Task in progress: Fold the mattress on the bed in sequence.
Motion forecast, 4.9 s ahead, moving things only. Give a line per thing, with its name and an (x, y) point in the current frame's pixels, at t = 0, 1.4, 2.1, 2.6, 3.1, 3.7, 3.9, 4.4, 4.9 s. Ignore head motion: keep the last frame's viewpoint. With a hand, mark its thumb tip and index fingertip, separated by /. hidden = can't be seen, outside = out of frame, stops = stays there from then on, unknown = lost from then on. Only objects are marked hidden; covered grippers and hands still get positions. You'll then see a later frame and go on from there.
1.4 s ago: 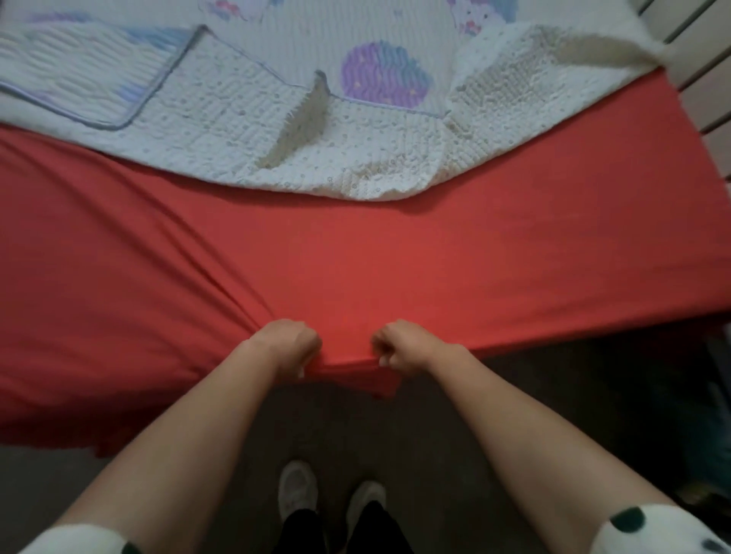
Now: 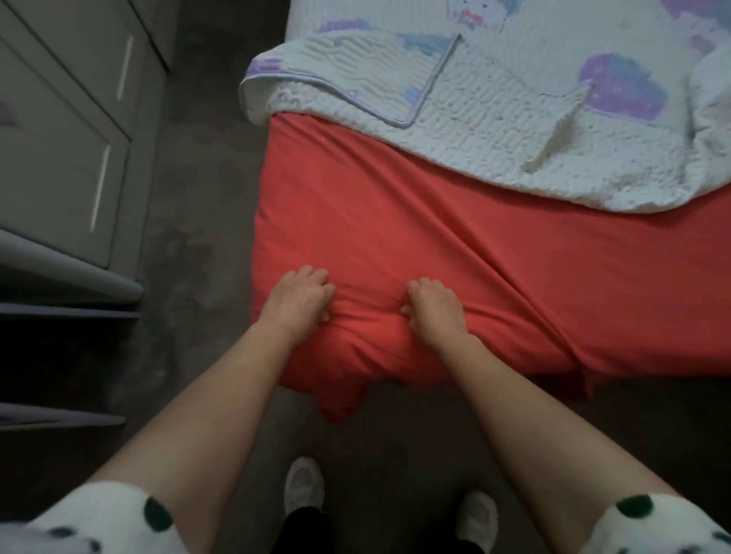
red bed sheet: (468, 274) (427, 275) (422, 267) (461, 273) (472, 270) stops
white quilted mat with purple strawberries: (537, 91) (537, 91) (537, 91) (537, 91) (537, 91) (537, 91) (527, 55) (514, 76) (515, 30)
left hand: (326, 311)/(326, 298) (261, 366)/(255, 347) (222, 344)/(215, 310) (288, 319)/(249, 301) (312, 308)/(313, 271) (390, 147)/(402, 138) (397, 113)/(409, 106) (387, 89)/(392, 90) (283, 61)/(287, 78)
right hand: (404, 304)/(411, 292) (300, 339)/(308, 332) (313, 310)/(307, 272) (339, 311)/(337, 268) (367, 300)/(358, 272) (488, 166)/(478, 163) (491, 131)/(482, 126) (475, 131)/(470, 118) (472, 107)/(453, 92)

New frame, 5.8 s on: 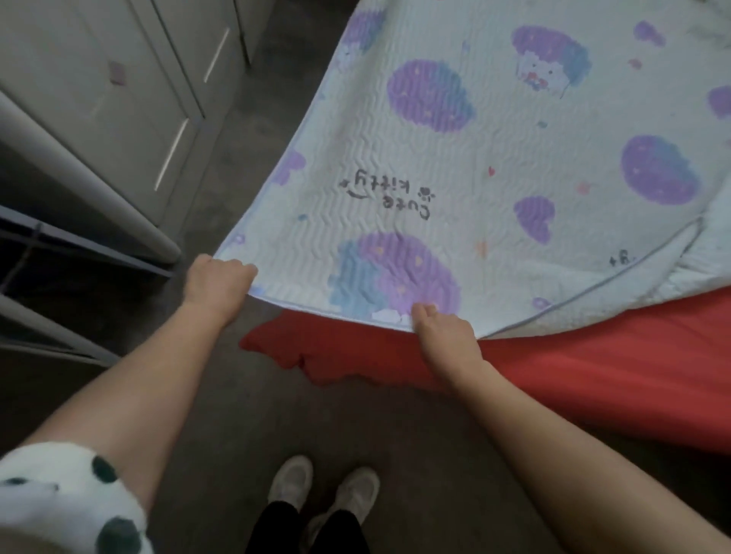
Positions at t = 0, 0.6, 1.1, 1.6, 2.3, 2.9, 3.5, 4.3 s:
white quilted mat with purple strawberries: (503, 160) (539, 171) (554, 200) (587, 197) (648, 192) (625, 166) outside outside
left hand: (240, 276)/(243, 274) (367, 331)/(374, 312) (380, 344)/(383, 328) (506, 330)/(510, 322) (619, 285)/(607, 276) (641, 264)/(644, 259) outside outside/(728, 410)
right hand: (426, 321)/(420, 305) (452, 350)/(436, 324) (505, 381)/(497, 372) (598, 355)/(582, 340) outside/(726, 270) (694, 218)/(680, 220) outside outside

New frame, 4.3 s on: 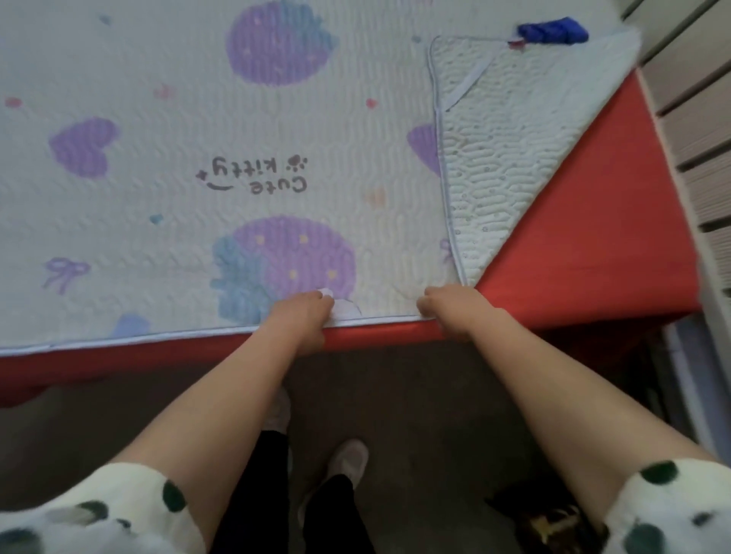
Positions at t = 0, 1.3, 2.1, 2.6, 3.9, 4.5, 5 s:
white quilted mat with purple strawberries: (297, 148) (360, 46) (511, 51) (585, 107) (618, 140) (604, 136) (604, 143)
left hand: (321, 327)/(327, 306) (460, 149)/(456, 146) (548, 233)/(561, 224) (622, 298)/(620, 282) (613, 307)/(628, 293) (633, 297)/(640, 282) (627, 298)/(635, 284)
right hand: (440, 310)/(427, 310) (428, 80)/(448, 67) (711, 220)/(708, 214) outside (693, 271)/(693, 286) (692, 286)/(678, 303) (694, 285)/(702, 302)

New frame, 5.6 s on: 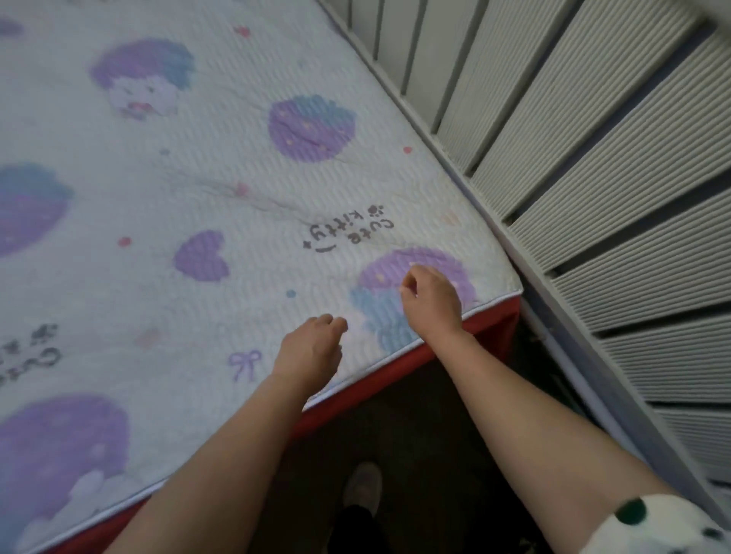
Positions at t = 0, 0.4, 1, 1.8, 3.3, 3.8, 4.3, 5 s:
left hand: (335, 339)/(342, 324) outside unknown
right hand: (407, 287)/(409, 289) (107, 361)/(129, 366) unknown

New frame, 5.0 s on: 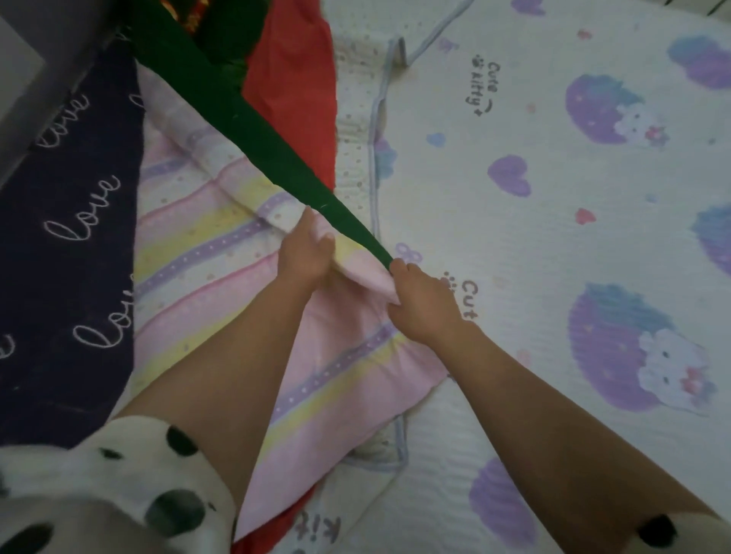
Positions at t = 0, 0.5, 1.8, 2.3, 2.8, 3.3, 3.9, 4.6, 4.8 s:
green mattress pad with pink edge: (274, 228) (249, 272) (230, 271) (79, 237) (21, 260) (53, 296) (75, 330) (71, 317) (99, 315)
left hand: (327, 235)/(308, 207) (199, 306)/(191, 263) (189, 348)/(193, 350) outside unknown
right hand: (394, 297)/(394, 273) (270, 401)/(261, 366) (214, 358)/(228, 338) outside outside outside outside outside outside

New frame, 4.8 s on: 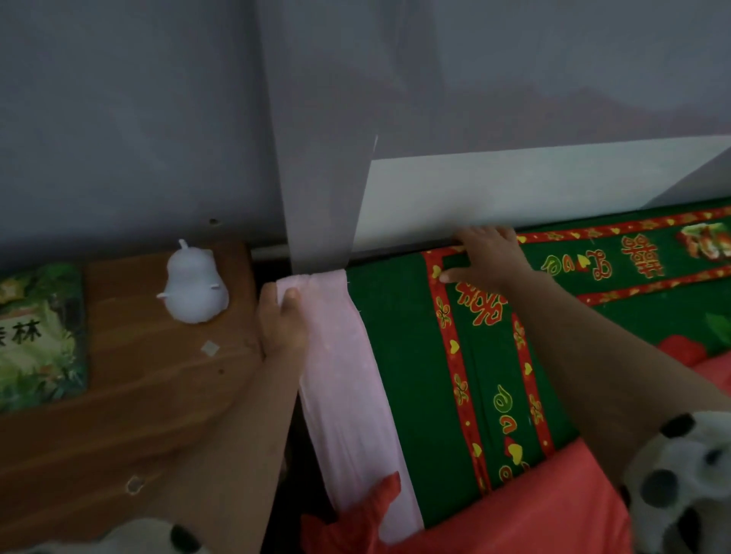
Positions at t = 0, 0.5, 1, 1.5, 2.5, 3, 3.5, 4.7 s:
green mattress pad with pink edge: (480, 354) (474, 353) (510, 368) (588, 432) (584, 438) (524, 371) (472, 350) (503, 354)
left hand: (283, 288)/(276, 284) (326, 289)/(286, 294) (350, 402)/(390, 388) (460, 462)/(449, 421) (484, 489)/(483, 457) unknown
right hand: (439, 276)/(456, 244) (424, 276)/(438, 247) (502, 328)/(484, 308) (648, 517)/(625, 494) (646, 482)/(628, 465) (513, 334)/(506, 300) (436, 280)/(451, 266) (462, 293)/(468, 259)

